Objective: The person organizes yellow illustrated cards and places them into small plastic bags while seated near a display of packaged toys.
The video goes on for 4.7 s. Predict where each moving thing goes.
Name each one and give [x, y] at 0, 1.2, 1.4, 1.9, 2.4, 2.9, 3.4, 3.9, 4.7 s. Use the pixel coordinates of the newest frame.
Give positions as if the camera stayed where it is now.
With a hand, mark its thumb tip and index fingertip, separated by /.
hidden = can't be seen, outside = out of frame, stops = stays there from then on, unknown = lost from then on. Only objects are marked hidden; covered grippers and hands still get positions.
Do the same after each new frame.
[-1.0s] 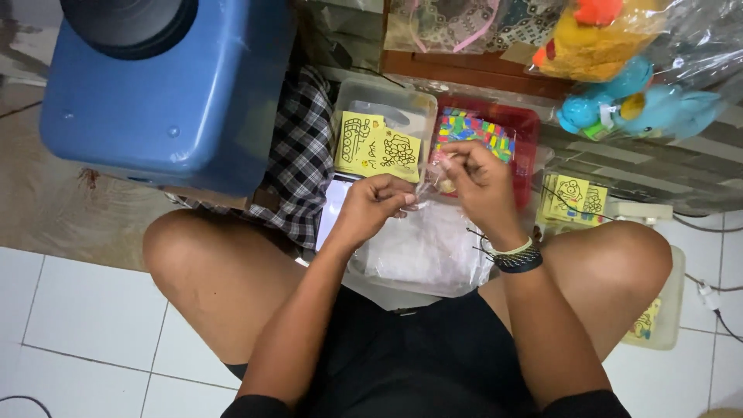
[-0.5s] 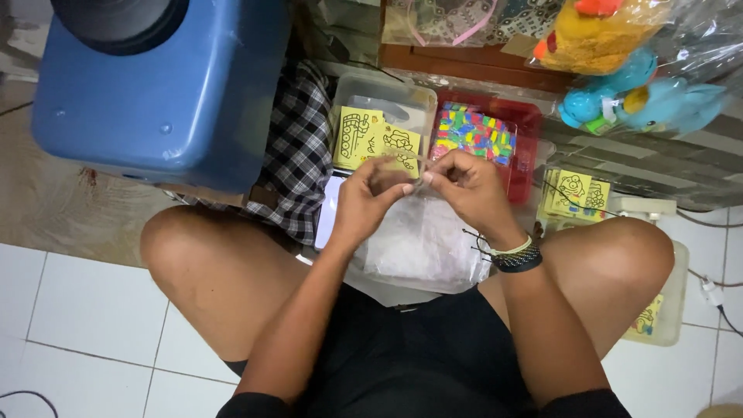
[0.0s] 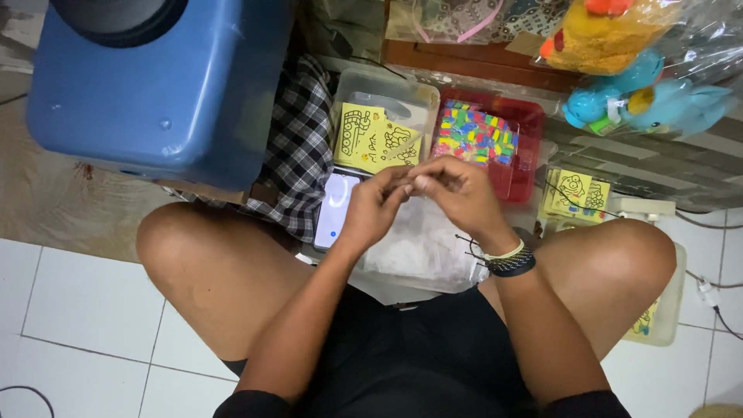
small clear plastic bag: [410, 186] [324, 124] [330, 123] [329, 128] [323, 121] [322, 123] [326, 127] [321, 126] [377, 141]
yellow card with flower drawing: [401, 145] [401, 145] [401, 145] [401, 145] [401, 145] [387, 141] [390, 143] [388, 141] [452, 111]
left hand: [408, 191]/[414, 171] [327, 140]/[323, 129] [331, 145]/[329, 132] [328, 141]/[326, 128] [327, 143]/[327, 130] [328, 145]/[328, 131] [325, 143]/[326, 130] [321, 140]/[320, 127] [367, 166]/[359, 140]
right hand: [414, 182]/[410, 171] [405, 191]/[403, 168] [387, 191]/[397, 159] [396, 179]/[391, 163] [370, 185]/[382, 124] [375, 165]/[372, 131] [381, 152]/[384, 152] [388, 172]/[388, 168] [487, 120]/[503, 83]

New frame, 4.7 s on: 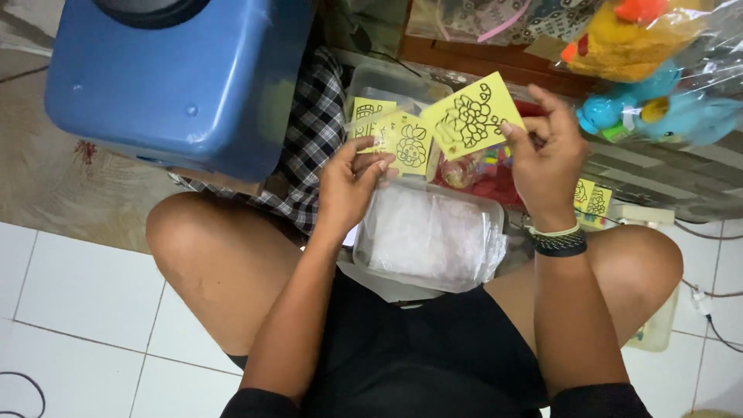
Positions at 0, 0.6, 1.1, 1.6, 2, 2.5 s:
small clear plastic bag: [395, 142] [435, 171] [427, 184] [424, 188] [425, 193] [415, 186]
yellow card with flower drawing: [470, 115] [471, 122] [460, 135] [453, 145] [443, 160] [412, 198]
left hand: [384, 166]/[376, 140] [414, 199]/[420, 173] [415, 199]/[421, 175] [416, 201]/[419, 183] [415, 197]/[416, 178] [413, 195]/[412, 183]
right hand: [509, 126]/[529, 90] [519, 117]/[526, 116] [504, 123]/[510, 115] [493, 126]/[497, 113] [475, 136]/[479, 116] [439, 177]/[435, 171]

